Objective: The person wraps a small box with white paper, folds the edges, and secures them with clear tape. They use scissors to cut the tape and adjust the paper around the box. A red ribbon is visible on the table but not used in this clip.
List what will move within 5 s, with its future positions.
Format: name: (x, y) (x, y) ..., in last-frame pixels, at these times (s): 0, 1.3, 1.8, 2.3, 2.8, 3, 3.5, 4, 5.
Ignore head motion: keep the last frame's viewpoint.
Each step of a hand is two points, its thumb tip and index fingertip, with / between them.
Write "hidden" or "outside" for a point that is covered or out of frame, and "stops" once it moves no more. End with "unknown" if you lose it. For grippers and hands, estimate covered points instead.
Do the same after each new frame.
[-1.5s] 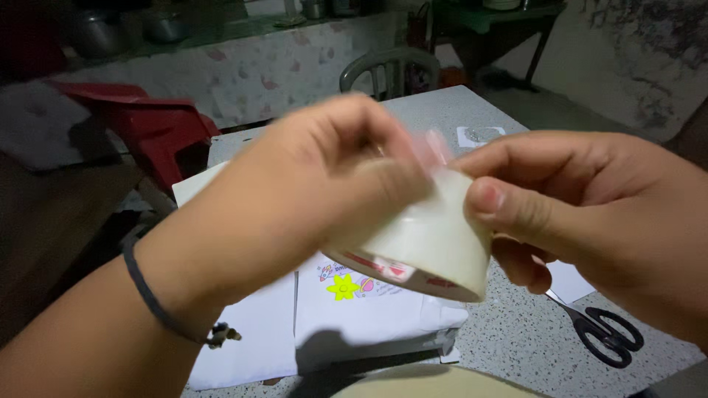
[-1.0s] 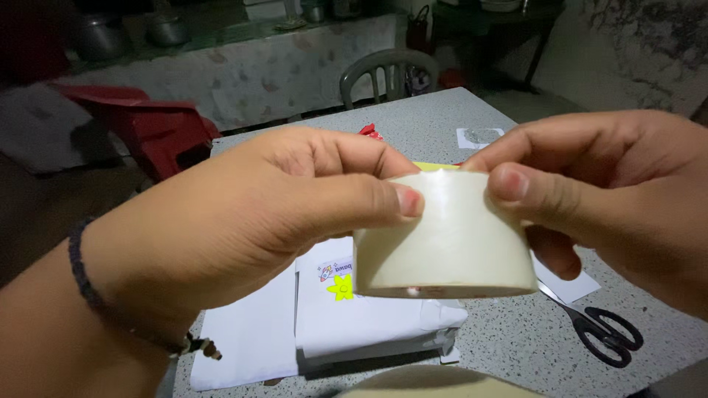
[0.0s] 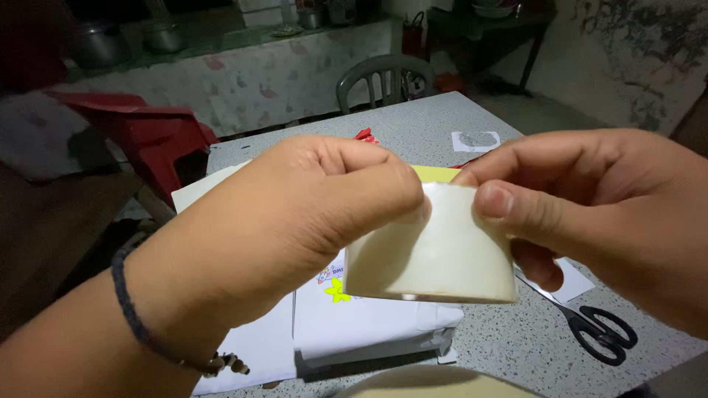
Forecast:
roll of clear tape: (434, 243) (413, 252) (418, 244) (399, 215) (413, 231) (420, 248) (393, 245) (404, 263) (387, 298)
left hand: (411, 196)/(412, 238) (451, 361)/(436, 218) (460, 356)/(440, 218) (460, 296)/(414, 181) (468, 308)/(411, 198) (479, 320)/(408, 209) (460, 282)/(404, 202) (457, 284)/(415, 189) (403, 247)/(413, 231)
right hand: (496, 197)/(475, 202) (458, 253)/(445, 256) (463, 263)/(443, 258) (464, 215)/(458, 193) (442, 221)/(458, 232) (441, 214)/(447, 232) (463, 191)/(445, 201) (443, 193)/(440, 204) (516, 74)/(494, 99)

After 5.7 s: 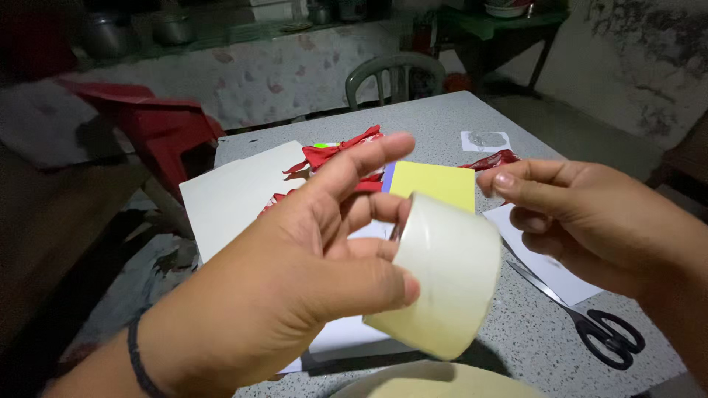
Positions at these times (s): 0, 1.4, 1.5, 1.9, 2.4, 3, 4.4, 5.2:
roll of clear tape: (439, 276) (462, 201) (461, 201) (437, 183) (405, 174) (437, 150) (429, 155) (446, 165)
small scrap of clear tape: (487, 186) (518, 258) (518, 264) hidden hidden hidden hidden hidden
left hand: (406, 291)/(408, 155) (422, 180)/(417, 76) (418, 179)/(420, 76) (384, 147)/(391, 81) (338, 118)/(347, 104) (398, 110)/(390, 62) (457, 66)/(402, 14) (432, 187)/(415, 54)
right hand: (495, 177)/(479, 191) (530, 275)/(529, 269) (529, 273)/(528, 272) (546, 241)/(545, 270) (518, 257)/(528, 262) (464, 189)/(441, 171) (451, 198)/(437, 181) (495, 133)/(461, 159)

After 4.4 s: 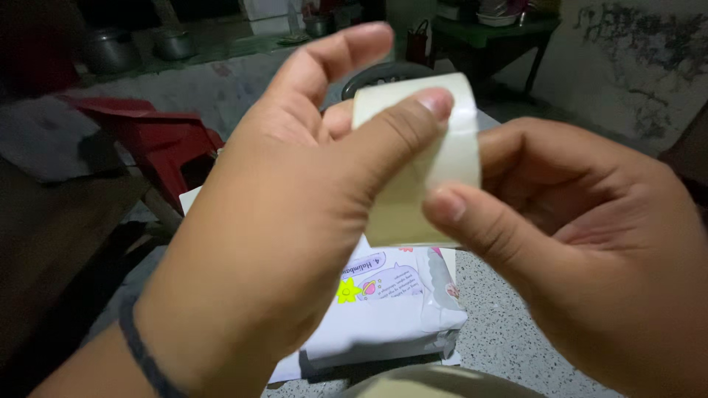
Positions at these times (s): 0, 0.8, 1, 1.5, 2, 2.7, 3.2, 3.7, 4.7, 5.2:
roll of clear tape: (420, 164) (438, 174) (465, 159) (444, 139) (467, 155) (455, 170) (387, 218) (405, 272) (390, 275) (401, 227)
left hand: (445, 80)/(394, 31) (424, 194)/(406, 68) (441, 214)/(417, 103) (387, 71)/(427, 149) (409, 146)/(467, 136) (390, 184)/(460, 143) (360, 133)/(363, 141) (399, 183)/(408, 171) (384, 186)/(398, 176) (366, 181)/(370, 167)
right hand: (442, 205)/(429, 188) (484, 143)/(452, 168) (526, 90)/(457, 136) (512, 65)/(443, 152) (566, 47)/(461, 147) (541, 88)/(459, 170) (443, 165)/(419, 187) (430, 224)/(429, 244) (447, 259)/(420, 256) (418, 243)/(420, 257)

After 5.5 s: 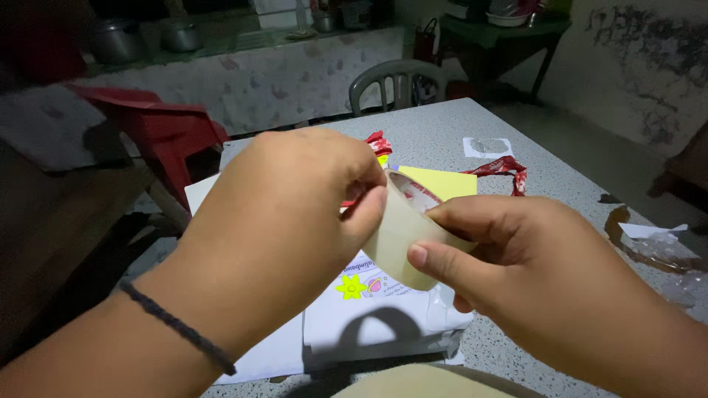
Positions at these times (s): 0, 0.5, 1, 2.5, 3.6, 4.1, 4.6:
roll of clear tape: (412, 227) (426, 242) (412, 254) (399, 318) (406, 326) (418, 322) (423, 321)
black-handled scissors: hidden hidden hidden hidden (564, 361) (621, 302) (589, 298)
strip of clear tape: hidden hidden hidden hidden (400, 260) (418, 252) (421, 253)
left hand: (378, 196)/(366, 191) (383, 222)/(367, 211) (373, 214)/(368, 197) (391, 240)/(387, 240) (412, 233)/(408, 240) (434, 233)/(426, 236) (446, 227)/(437, 235)
right hand: (418, 259)/(417, 259) (416, 273)/(418, 263) (411, 249)/(425, 267) (415, 314)/(412, 317) (598, 388)/(609, 377) (676, 335)/(648, 316) (621, 328)/(608, 309)

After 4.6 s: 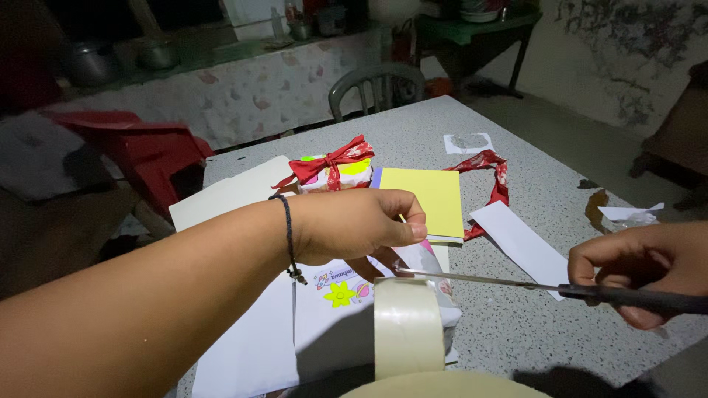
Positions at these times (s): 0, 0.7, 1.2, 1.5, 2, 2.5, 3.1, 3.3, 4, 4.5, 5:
roll of clear tape: (408, 329) (401, 332) (468, 309) (483, 310) (513, 312) (554, 315) stops
black-handled scissors: (575, 291) (549, 333) (552, 322) (558, 306) stops
box wrapped in white printed paper: (363, 307) (363, 307) (363, 307) (363, 307) (363, 307) (363, 307) (363, 307) (363, 307) (382, 300) (362, 305) (412, 269)
white paper sheet with purple edge: (249, 345) (249, 345) (249, 345) (249, 345) (249, 345) (262, 347) (261, 308) (290, 295) (232, 348) (241, 327) (283, 253)
strip of clear tape: (403, 261) (372, 216) (305, 213) (330, 244) (366, 290) (398, 284) (396, 290) (396, 290) hidden hidden (530, 243)
left hand: (425, 233)/(418, 242) (372, 184)/(385, 212) (274, 199)/(301, 217) (271, 251)/(313, 265) (282, 304)/(312, 324) (237, 345)/(212, 355) (321, 302)/(311, 297) (341, 309)/(329, 298) (263, 333)/(272, 322) (289, 329)/(315, 319) (351, 255)/(375, 249)
right hand: (607, 319)/(594, 300) (568, 319)/(582, 325) (481, 323)/(491, 326) (495, 326)/(509, 310) (382, 276)/(386, 291) (419, 275)/(414, 293) (416, 278)/(412, 301) (416, 281)/(411, 298) (441, 296)/(488, 275) (431, 298)/(477, 268) (490, 271)/(537, 264)

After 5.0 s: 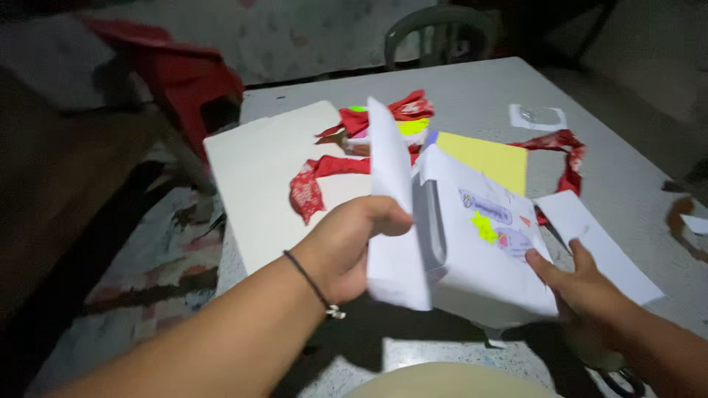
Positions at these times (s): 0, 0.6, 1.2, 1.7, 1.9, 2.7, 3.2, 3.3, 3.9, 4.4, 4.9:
box wrapped in white printed paper: (481, 243) (554, 342) (539, 305) (537, 291) (535, 290) (533, 279) (488, 258) (490, 258) (491, 262) (479, 263) (475, 260)
white paper sheet with purple edge: (393, 205) (625, 214) (589, 220) (559, 205) (557, 205) (553, 194) (485, 183) (483, 181) (482, 182) (459, 184) (453, 179)
strip of clear tape: (582, 233) (630, 202) (702, 155) (665, 147) (650, 152) (626, 153) (512, 136) (507, 145) (483, 187) (461, 196) hidden
left hand: (406, 215)/(428, 213) outside/(579, 247) (480, 179)/(451, 149) (452, 170)/(430, 148) (458, 190)/(432, 163) (573, 173)/(453, 152) (478, 185)/(414, 154) (474, 183)/(407, 152) (476, 187)/(410, 152) (461, 190)/(406, 155) (450, 187)/(419, 155)
right hand: (532, 255)/(580, 256) outside/(656, 211) (630, 192)/(692, 180) (605, 177)/(652, 167) (595, 177)/(634, 170) (569, 175)/(614, 166) (520, 144)/(520, 153) (548, 140)/(520, 174) (489, 188)/(498, 216) (469, 197)/(473, 230) (465, 166)/(471, 220)

